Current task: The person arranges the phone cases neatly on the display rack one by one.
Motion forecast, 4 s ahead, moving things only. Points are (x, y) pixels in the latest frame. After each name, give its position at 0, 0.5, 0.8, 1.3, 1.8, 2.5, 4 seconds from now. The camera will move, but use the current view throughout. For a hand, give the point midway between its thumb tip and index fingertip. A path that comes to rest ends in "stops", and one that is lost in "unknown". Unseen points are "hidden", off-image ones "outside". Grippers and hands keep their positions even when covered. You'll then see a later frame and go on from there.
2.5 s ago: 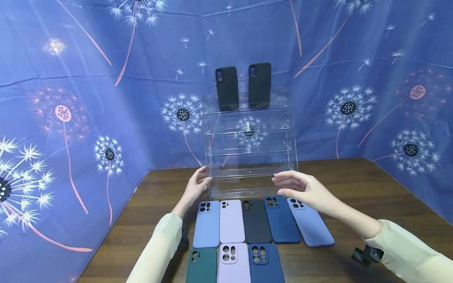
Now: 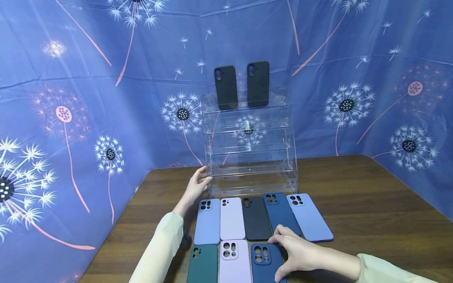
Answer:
dark blue phone case: (268, 267) (269, 264) (270, 259) (272, 255) (271, 246) (271, 223) (274, 138)
right hand: (275, 264) (276, 257) (274, 241) (274, 233) (275, 220) (279, 196) (290, 112)

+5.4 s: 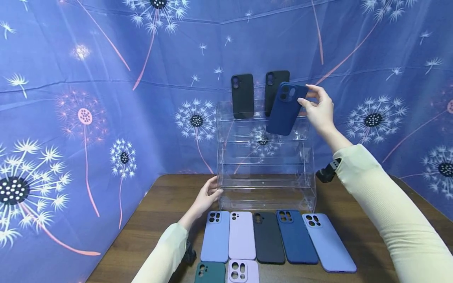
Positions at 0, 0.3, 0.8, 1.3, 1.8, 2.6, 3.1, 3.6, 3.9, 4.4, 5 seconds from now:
dark blue phone case: (286, 108) (286, 107) (281, 114) (278, 115) stops
right hand: (309, 91) (310, 92) (301, 95) (296, 96) (296, 105) (298, 109) (301, 117) (300, 133) (295, 144) (280, 169) (267, 195)

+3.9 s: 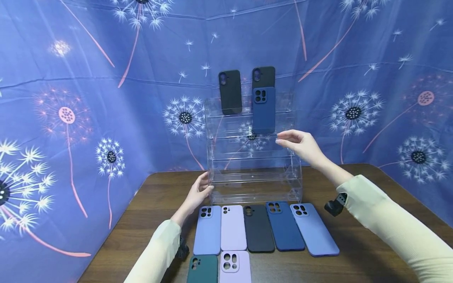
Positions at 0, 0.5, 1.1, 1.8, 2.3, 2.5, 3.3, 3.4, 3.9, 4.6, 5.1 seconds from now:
right hand: (282, 138) (268, 163) (257, 188) (247, 207) (243, 226) (241, 235) (242, 260) (242, 262) (243, 267) (244, 274) (247, 276)

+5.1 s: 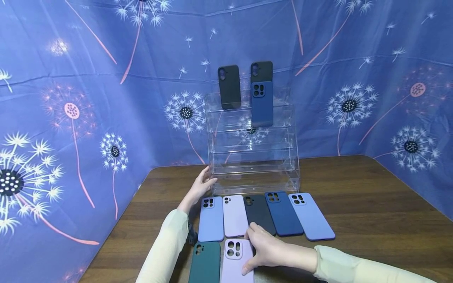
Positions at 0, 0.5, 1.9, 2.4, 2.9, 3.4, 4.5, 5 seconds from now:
lilac phone case: (238, 264) (237, 261) (249, 237) (250, 208) (252, 173) (250, 147) (236, 105) (234, 102)
right hand: (247, 260) (246, 252) (254, 210) (259, 183) (262, 151) (262, 126) (250, 86) (249, 82)

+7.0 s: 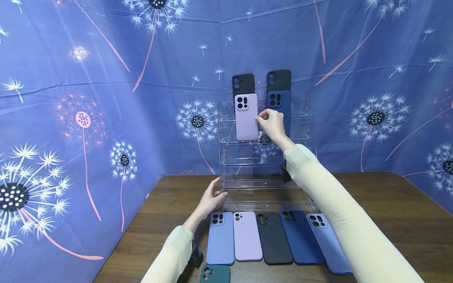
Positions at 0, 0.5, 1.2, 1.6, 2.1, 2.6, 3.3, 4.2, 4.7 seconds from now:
dark green phone case: (214, 278) (214, 278) (214, 278) (214, 278) (214, 278) (214, 278) (214, 278) (214, 278) outside
right hand: (262, 116) (267, 117) (283, 129) (286, 140) (289, 154) (284, 179) (261, 210) (228, 266) outside

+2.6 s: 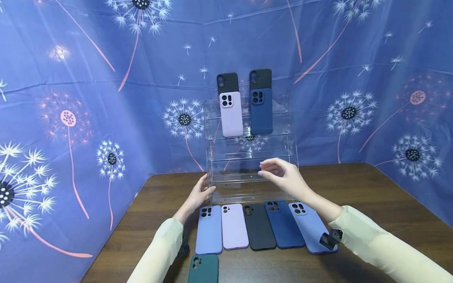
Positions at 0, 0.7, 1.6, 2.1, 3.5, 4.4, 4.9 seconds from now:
dark green phone case: (203, 273) (203, 273) (203, 273) (203, 276) (234, 276) stops
right hand: (265, 170) (244, 199) (215, 252) (216, 275) (248, 263) (242, 272) (243, 272)

